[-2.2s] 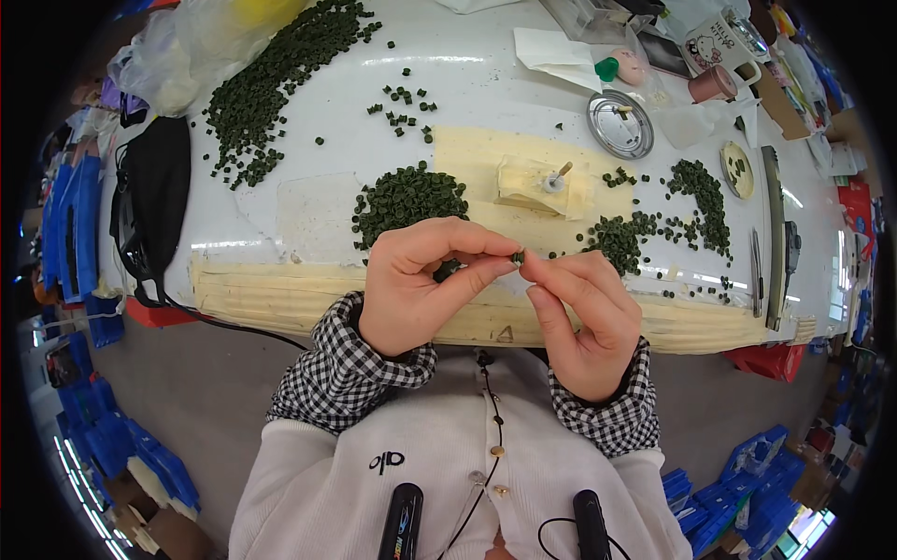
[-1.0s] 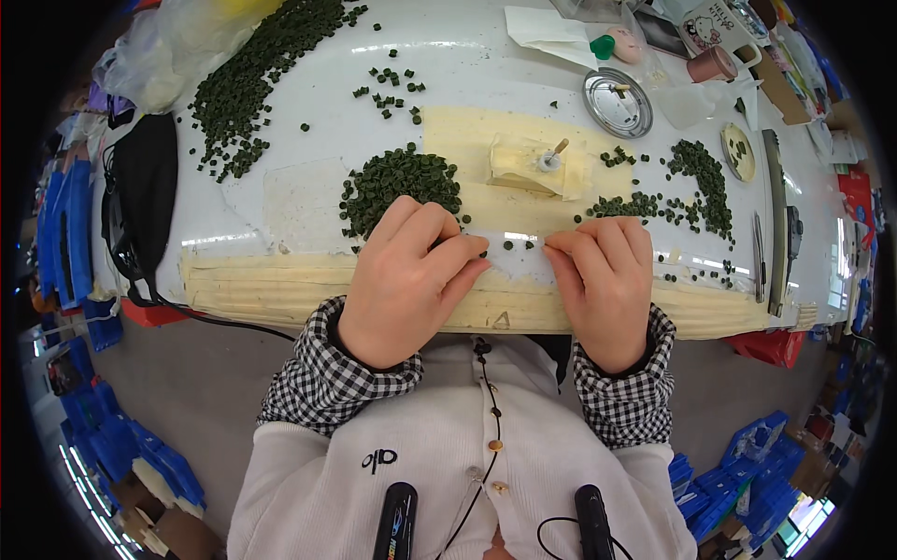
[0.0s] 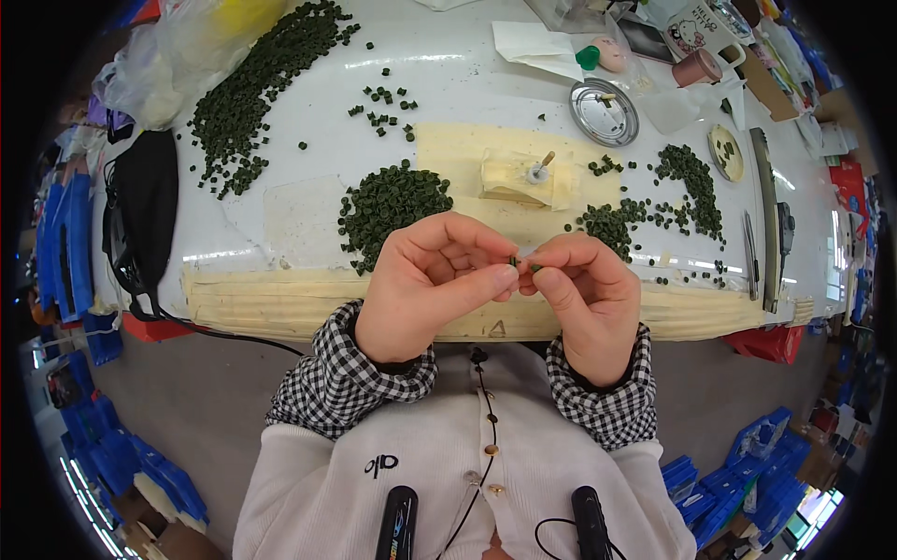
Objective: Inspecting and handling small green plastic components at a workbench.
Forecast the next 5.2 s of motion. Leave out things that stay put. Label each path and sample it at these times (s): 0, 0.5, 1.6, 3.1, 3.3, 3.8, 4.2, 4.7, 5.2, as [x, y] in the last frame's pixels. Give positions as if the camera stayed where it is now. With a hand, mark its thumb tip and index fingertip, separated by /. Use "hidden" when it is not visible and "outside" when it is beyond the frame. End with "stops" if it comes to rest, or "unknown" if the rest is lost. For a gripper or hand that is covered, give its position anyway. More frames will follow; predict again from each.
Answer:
needle applicator with wooden handle: [547, 160] [547, 160] [547, 160] [547, 160] [547, 160] [547, 160] [544, 161] [526, 217] [578, 177]
small green plastic component: [513, 262] [515, 261] [518, 260] [513, 254] [513, 254] [500, 237] stops
left hand: [497, 271]/[507, 242] [499, 275]/[510, 246] [502, 284]/[504, 257] [487, 269]/[496, 252] [490, 269]/[498, 252] [484, 255]/[486, 232] [480, 248]/[480, 226] stops
right hand: [542, 274]/[538, 260] [532, 272]/[537, 250] [526, 267]/[526, 248] [528, 279]/[523, 249] [529, 278]/[522, 247] [583, 206]/[590, 170] [564, 170]/[569, 157] [549, 208]/[542, 198] [590, 173]/[584, 167]

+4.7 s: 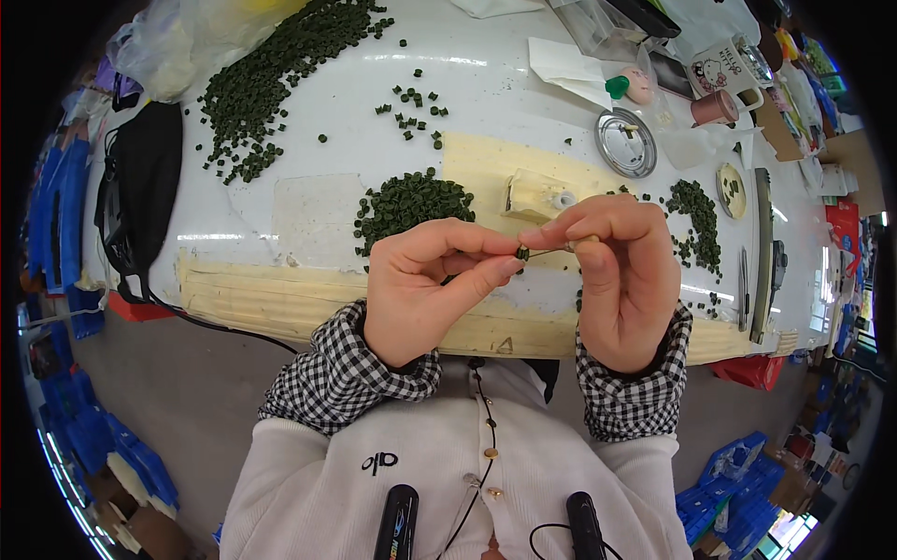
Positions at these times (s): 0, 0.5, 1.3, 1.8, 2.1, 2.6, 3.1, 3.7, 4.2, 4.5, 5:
needle applicator with wooden handle: [563, 248] [614, 215] [578, 190] stops
small green plastic component: [521, 253] [521, 253] [517, 252] [521, 258] [522, 259] [524, 257] [536, 284] [534, 280] hidden hidden hidden
small green plastic cap: hidden hidden hidden hidden hidden hidden hidden [591, 266] [557, 279] [548, 273] [541, 266]
left hand: [506, 266]/[509, 243] [501, 266]/[505, 244] [497, 270]/[504, 247] [499, 274]/[509, 254] [498, 277]/[509, 254] [501, 273]/[509, 252] [514, 288]/[527, 279] [486, 289]/[491, 278] [509, 272]/[523, 249] [509, 273]/[522, 249] [512, 287]/[523, 260]
right hand: [585, 241]/[576, 229] [623, 211]/[616, 203] [532, 295]/[525, 253] [536, 297]/[526, 258] [537, 299]/[528, 256] [543, 296]/[537, 256] [590, 263]/[596, 251] [595, 272]/[606, 269] [550, 295]/[555, 272] [544, 288]/[548, 265] [541, 280]/[546, 260]

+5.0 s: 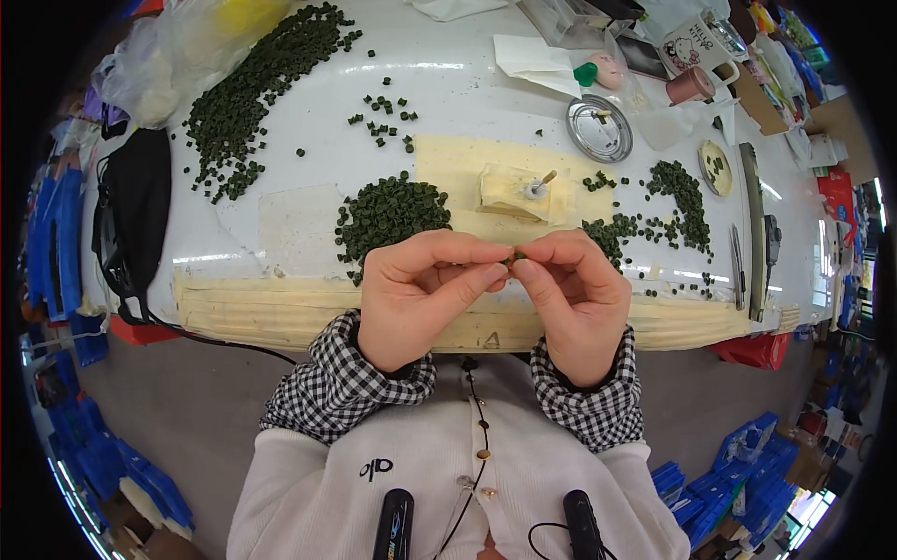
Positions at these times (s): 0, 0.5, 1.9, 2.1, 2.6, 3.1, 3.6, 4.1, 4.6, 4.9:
needle applicator with wooden handle: [547, 178] [547, 178] [547, 178] [547, 178] [547, 178] [551, 183] [535, 246] [531, 247] [536, 182] [542, 177]
small green plastic component: [506, 260] [506, 254] [503, 262] [503, 266] [500, 254] [494, 251] [494, 255] [492, 254] stops
left hand: [489, 281]/[497, 252] [487, 274]/[493, 251] [483, 280]/[496, 254] [482, 279]/[495, 259] [478, 265]/[485, 247] [476, 261]/[483, 240] [478, 271]/[483, 243] [477, 270]/[482, 243] [473, 263]/[477, 241] [471, 267]/[473, 242]
right hand: [519, 272]/[521, 251] [520, 274]/[516, 249] [521, 295]/[514, 261] [524, 294]/[513, 261] [576, 221]/[580, 192] [570, 190]/[579, 177] [529, 248]/[544, 230] [532, 241]/[546, 227] [549, 183]/[561, 169] [527, 271]/[519, 229]

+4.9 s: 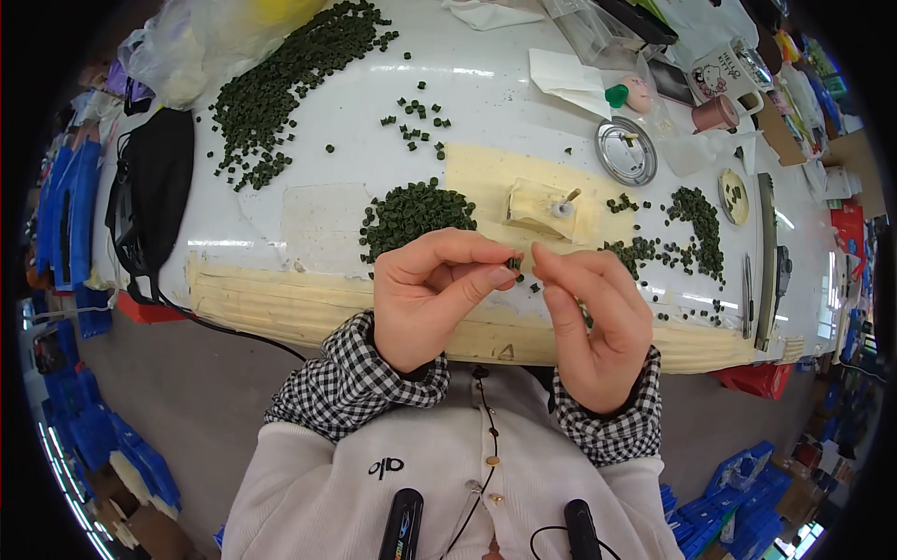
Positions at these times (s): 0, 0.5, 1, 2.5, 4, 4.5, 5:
small green plastic component: [513, 263] [515, 269] [516, 269] [525, 277] hidden hidden hidden
small green plastic cap: hidden hidden hidden hidden [572, 304] [553, 296] [540, 295]
left hand: [496, 278]/[501, 254] [497, 282]/[508, 262] [497, 284]/[505, 260] [506, 294]/[517, 276] [504, 304]/[510, 287] [508, 302]/[522, 278] [513, 309]/[520, 286]
right hand: [550, 286]/[547, 245] [528, 304]/[521, 261] [530, 300]/[523, 259] [570, 286]/[573, 254] [577, 314]/[567, 287] [551, 313]/[548, 284] [540, 305]/[541, 276]

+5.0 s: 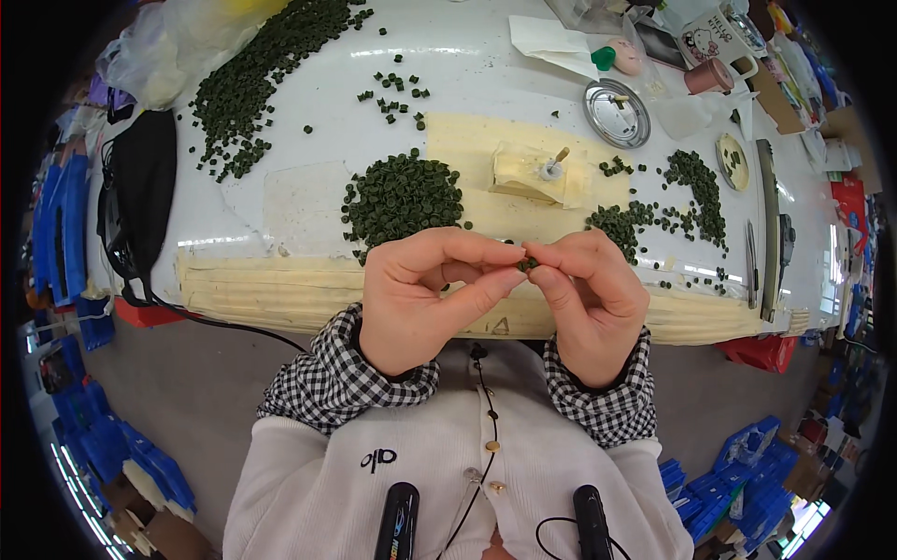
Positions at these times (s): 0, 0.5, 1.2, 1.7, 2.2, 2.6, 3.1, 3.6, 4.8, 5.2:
needle applicator with wooden handle: [561, 155] [561, 155] [561, 155] [561, 155] [557, 159] [546, 209] [536, 214] [556, 156] stops
small green plastic component: [523, 265] [518, 248] [511, 246] [511, 239] [501, 228] [501, 229] [501, 230] [501, 229] [505, 238] [507, 240]
left hand: [503, 280]/[509, 255] [497, 268]/[505, 241] [492, 258]/[499, 237] [492, 254]/[498, 231] [482, 242]/[487, 221] [485, 247]/[491, 222] [486, 246]/[492, 223] [484, 246]/[490, 221] [484, 250]/[494, 231] [492, 253]/[498, 232]
right hand: [533, 275]/[530, 244] [528, 280]/[528, 236] [524, 285]/[519, 244] [546, 268]/[545, 225] [571, 168]/[580, 157] [547, 202]/[557, 191] [541, 201]/[547, 193] [570, 162]/[580, 141] [530, 266]/[517, 230] [532, 268]/[519, 232]

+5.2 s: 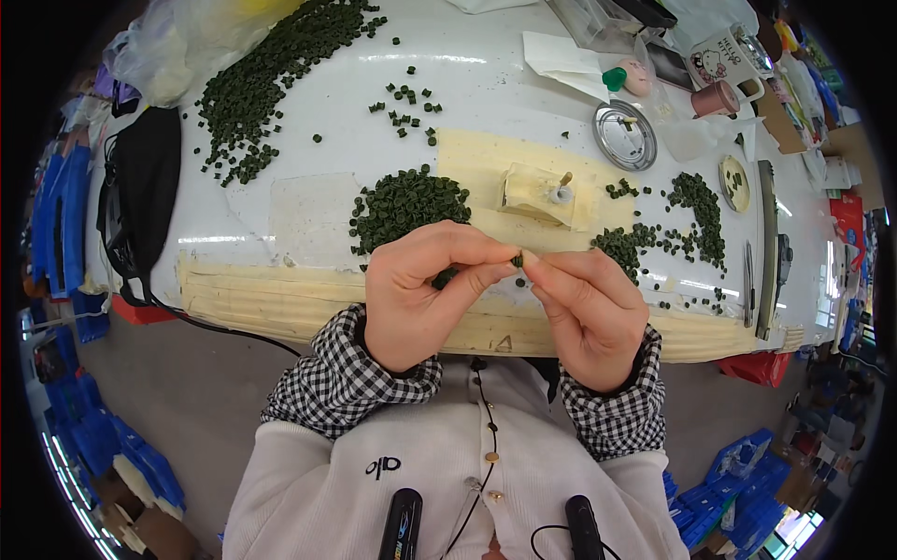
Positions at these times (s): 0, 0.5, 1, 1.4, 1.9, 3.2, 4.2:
small green plastic component: [516, 260] [524, 282] [522, 284] [522, 284] [522, 284] hidden hidden
small green plastic cap: hidden hidden hidden hidden [588, 284] [543, 289] [544, 290]
left hand: [500, 273]/[507, 253] [502, 291]/[512, 276] [468, 265]/[481, 254] [475, 253]/[476, 243] [481, 248]/[481, 236] [514, 302]/[522, 278] [514, 306]/[522, 285]
right hand: [538, 288]/[528, 255] [601, 280]/[608, 261] [589, 286]/[598, 280] [582, 286]/[588, 270] [587, 297]/[583, 271] [540, 302]/[545, 276] [537, 310]/[540, 277]

